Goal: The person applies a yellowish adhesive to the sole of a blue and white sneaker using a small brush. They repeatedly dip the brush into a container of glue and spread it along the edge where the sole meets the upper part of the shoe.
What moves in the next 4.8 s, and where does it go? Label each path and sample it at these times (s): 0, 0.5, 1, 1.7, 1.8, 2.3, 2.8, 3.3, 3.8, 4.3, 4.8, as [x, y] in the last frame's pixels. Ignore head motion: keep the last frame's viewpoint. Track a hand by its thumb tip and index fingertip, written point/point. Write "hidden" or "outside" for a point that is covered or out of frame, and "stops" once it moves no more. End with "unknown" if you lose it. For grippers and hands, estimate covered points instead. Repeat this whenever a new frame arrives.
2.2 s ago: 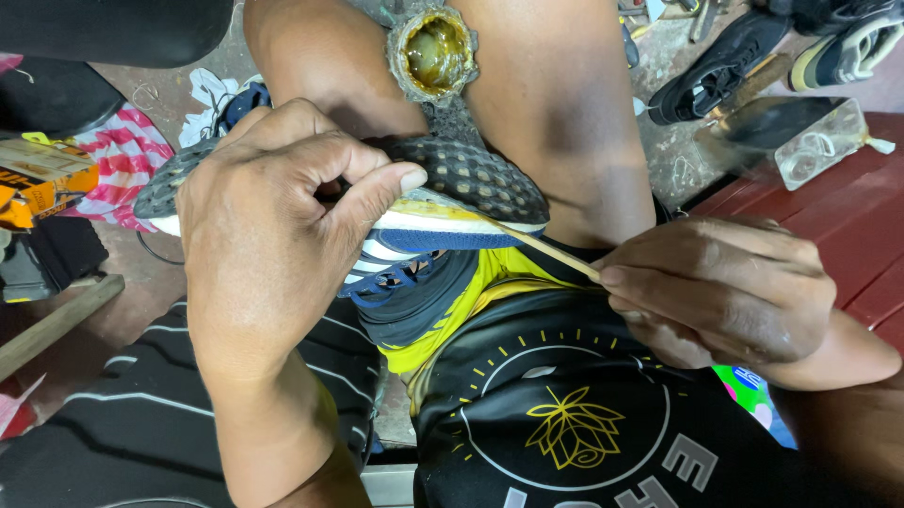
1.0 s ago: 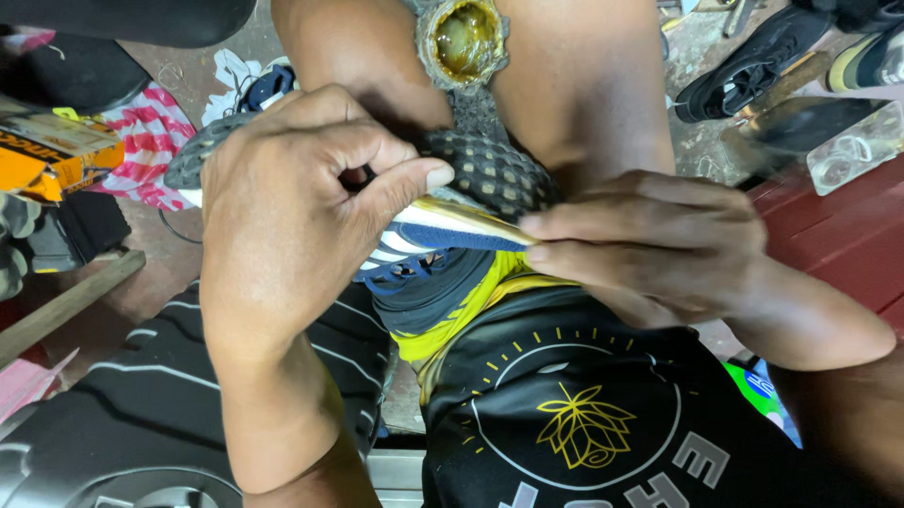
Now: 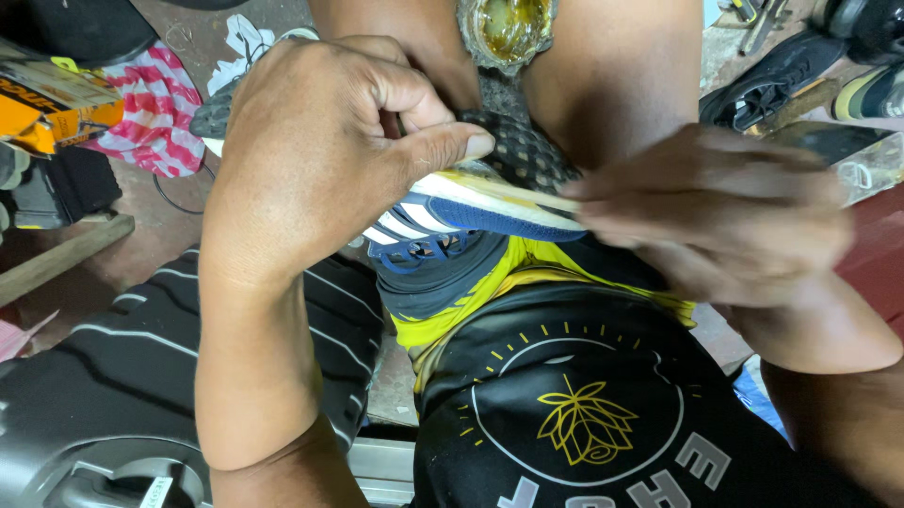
blue and white sneaker with black studded sole: [421, 192] [429, 184] [431, 185] [436, 180] [439, 185] [425, 188] [426, 183] [427, 183] [437, 168] [431, 178] [439, 183]
thin wooden glue applicator stick: [565, 205] [611, 182] [655, 182] [560, 8] [558, 4] [834, 60] [667, 204] [664, 202] [685, 226] [647, 191] [732, 117]
left hand: [480, 141]/[437, 137] [480, 135]/[439, 128] [474, 136]/[439, 129] [465, 161]/[437, 137] [465, 162]/[436, 138] [477, 146]/[439, 133] [483, 133]/[437, 128] [481, 127]/[438, 121] [475, 125]/[440, 112] [479, 131]/[443, 121] [472, 143]/[437, 127]
right hand: [619, 226]/[613, 210] [646, 173]/[638, 171] [689, 162]/[680, 159] [549, 29]/outside [546, 23]/outside outside/[885, 47] [698, 189]/[702, 183] [673, 203]/[678, 184] [712, 226]/[726, 210] [658, 194]/[667, 175] [740, 141]/[747, 110]

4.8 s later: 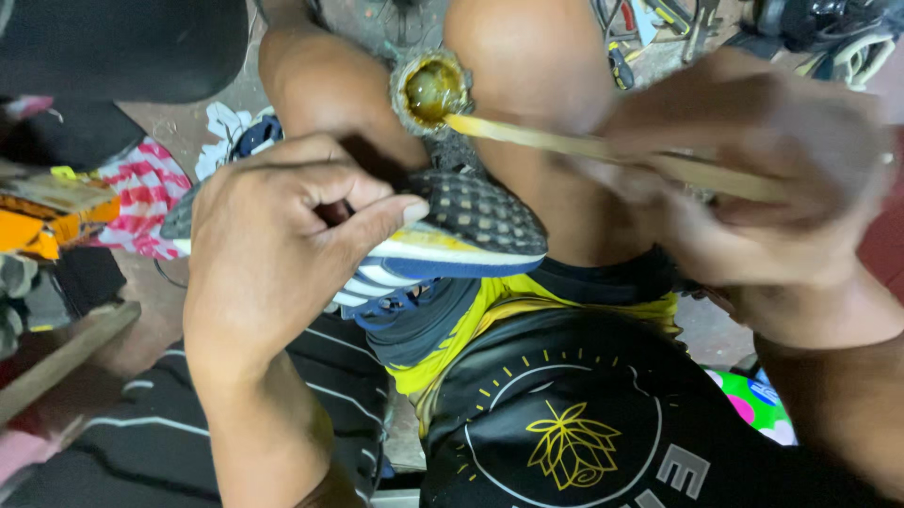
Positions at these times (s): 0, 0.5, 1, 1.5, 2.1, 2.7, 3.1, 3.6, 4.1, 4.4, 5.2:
blue and white sneaker with black studded sole: [388, 247] [391, 240] [374, 253] [373, 248] [378, 243] [391, 235] [393, 218] [381, 249] [372, 254] [374, 252] [376, 235]
thin wooden glue applicator stick: [619, 155] [477, 90] [647, 187] [543, 183] [527, 183] [548, 112] [465, 96] [634, 63] [526, 237] [545, 231] [542, 214]
left hand: [411, 208]/[379, 200] [406, 209]/[378, 197] [412, 197]/[379, 197] [411, 191]/[378, 192] [370, 215]/[385, 199] [368, 231]/[377, 204] [364, 230]/[373, 199] [374, 220]/[385, 200] [370, 215]/[384, 197] [370, 215]/[385, 201] [369, 207]/[383, 190]
right hand: [628, 176]/[631, 147] [473, 103]/[463, 85] [693, 163]/[680, 155] [563, 155]/[562, 158] [551, 173]/[550, 163] [574, 138]/[574, 100] [478, 111]/[460, 80] [660, 38]/[647, 40] [544, 243]/[563, 227] [576, 235]/[591, 231] [573, 205]/[584, 210]

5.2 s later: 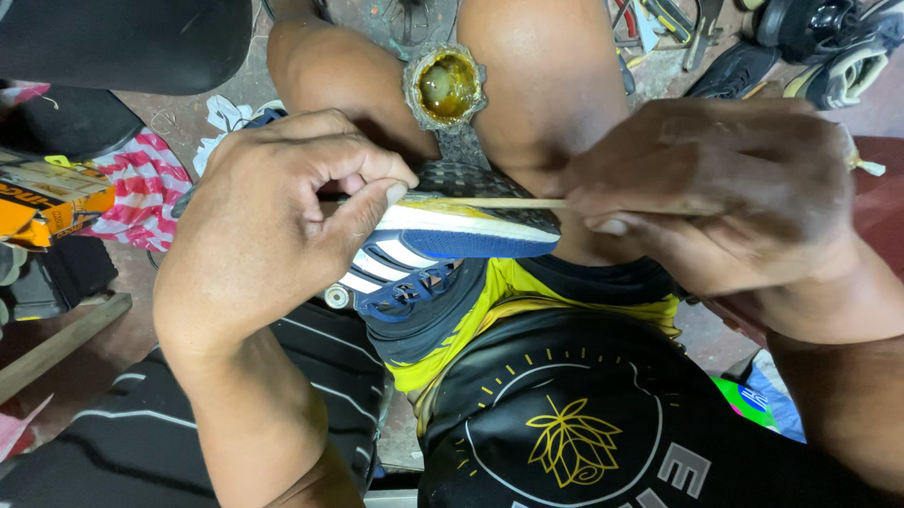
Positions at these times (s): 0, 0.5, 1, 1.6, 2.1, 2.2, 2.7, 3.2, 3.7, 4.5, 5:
blue and white sneaker with black studded sole: [393, 220] [398, 220] [386, 231] [389, 235] [388, 239] [389, 236] [389, 235] [397, 210] [383, 229] [371, 245] [380, 244]
thin wooden glue applicator stick: [562, 205] [572, 218] [521, 204] [589, 220] [545, 207] [538, 200] [578, 206] [487, 102] [670, 140] [502, 233] [525, 234]
left hand: [388, 191]/[402, 176] [392, 194]/[401, 176] [379, 200]/[401, 180] [377, 200]/[393, 159] [380, 200]/[396, 162] [379, 196]/[393, 162] [379, 198]/[394, 171] [376, 211]/[384, 179] [384, 201]/[395, 169] [357, 182]/[395, 158] [354, 183]/[395, 162]
right hand: [593, 198]/[605, 203] [595, 220]/[611, 218] [549, 234]/[562, 204] [606, 207]/[616, 202] [558, 195]/[576, 194] [543, 198]/[558, 191] [613, 218]/[609, 184] [473, 108]/[470, 85] [718, 110]/[706, 94] [540, 238]/[530, 227] [573, 231]/[558, 218]

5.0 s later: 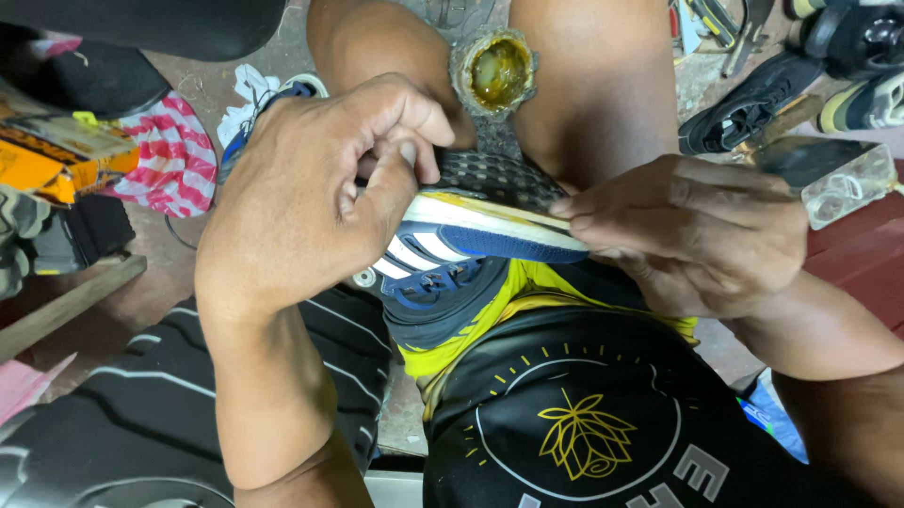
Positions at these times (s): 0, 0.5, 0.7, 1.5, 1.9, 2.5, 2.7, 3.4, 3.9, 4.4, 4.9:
blue and white sneaker with black studded sole: [412, 222] [432, 221] [433, 217] [427, 202] [428, 207] [429, 224] [429, 225] [428, 225] [430, 214] [424, 215] [423, 217]
thin wooden glue applicator stick: [561, 223] [587, 232] [572, 224] [544, 84] [590, 62] [690, 223] [625, 229] [549, 226] [588, 236] [536, 222] [546, 228]
left hand: [392, 156]/[435, 138] [422, 183]/[438, 150] [422, 177]/[438, 141] [397, 219]/[413, 173] [406, 219]/[420, 177] [426, 192]/[440, 151] [423, 186]/[440, 153] [422, 186]/[436, 158] [421, 187]/[435, 150] [412, 186]/[434, 155] [409, 184]/[430, 154]
right hand: [612, 224]/[598, 209] [624, 232]/[627, 217] [615, 237]/[616, 219] [533, 94]/[533, 69] [606, 72]/[595, 45] [728, 214]/[726, 221] [655, 230]/[663, 210] [596, 255]/[576, 216] [625, 265]/[623, 232] [583, 231]/[561, 218] [603, 251]/[585, 232]

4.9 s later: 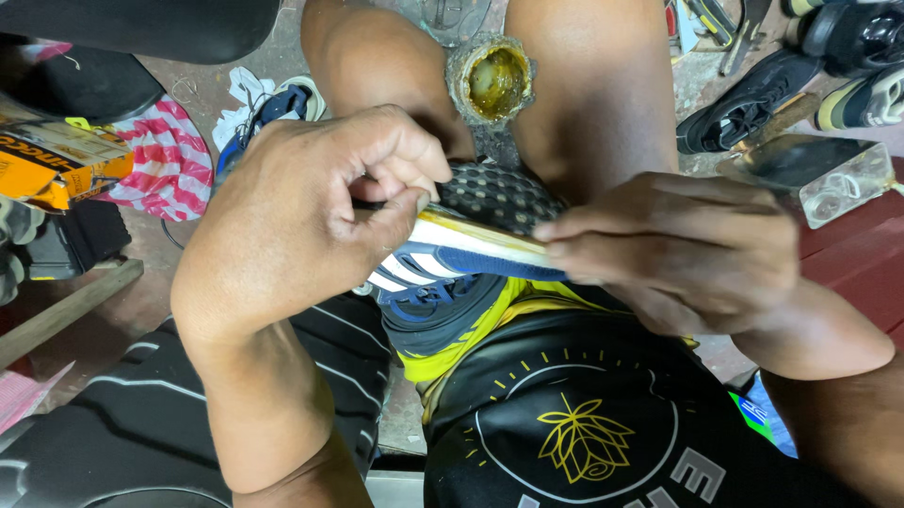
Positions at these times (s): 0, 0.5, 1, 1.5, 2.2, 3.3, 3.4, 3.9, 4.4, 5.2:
blue and white sneaker with black studded sole: [417, 234] [418, 230] [413, 235] [418, 228] [417, 216] [412, 217] [405, 216] [394, 200] [373, 253] [270, 361]
thin wooden glue applicator stick: [541, 246] [633, 263] [542, 258] [564, 254] [620, 279] [560, 199] [544, 199] [540, 207] [601, 116] [399, 171]
left hand: [402, 200]/[424, 170] [408, 195]/[425, 169] [409, 195]/[423, 172] [408, 198]/[425, 169] [406, 190]/[413, 156] [388, 199]/[396, 175] [385, 205]/[393, 185] [147, 140]/[222, 102] [107, 303]/[165, 170] outside
right hand: [598, 269]/[580, 251] [647, 259]/[648, 238] [575, 264]/[582, 246] [601, 262]/[608, 246] [653, 283]/[653, 270] [567, 282]/[583, 237] [535, 276]/[563, 233] [529, 280]/[560, 242] [649, 223]/[608, 171] [448, 221]/[410, 203]

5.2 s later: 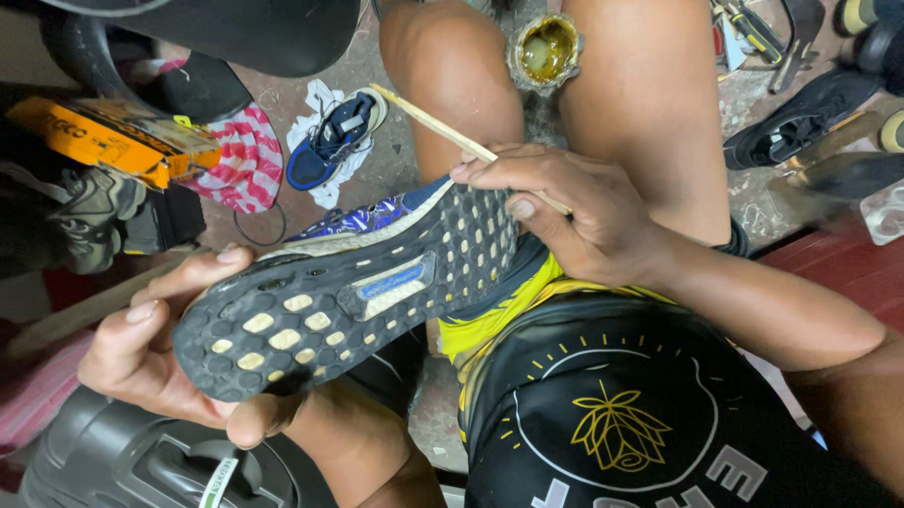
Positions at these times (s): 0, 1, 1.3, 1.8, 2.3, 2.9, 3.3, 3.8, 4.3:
blue and white sneaker with black studded sole: [356, 286] [357, 275] [362, 286] [318, 302] [328, 291] [358, 287] [368, 285] [387, 282] [394, 269]
thin wooden glue applicator stick: [473, 148] [514, 108] [630, 193] [692, 0] [579, 54] [622, 143] [553, 150] [539, 170] [669, 138]
left hand: [261, 434]/[138, 305] [236, 427]/[132, 303] [276, 449]/[142, 301] [197, 392]/[163, 265] [193, 291]/[224, 206] [311, 395]/[246, 153] [393, 442]/[268, 166] [418, 429]/[324, 166] [414, 398]/[336, 138]
right hand: [510, 195]/[479, 176] [543, 171]/[516, 141] [692, 201]/[635, 181] outside [559, 56]/[581, 42] [644, 111]/[629, 133] [548, 123]/[549, 138] [505, 169]/[537, 170] [592, 168]/[601, 166]

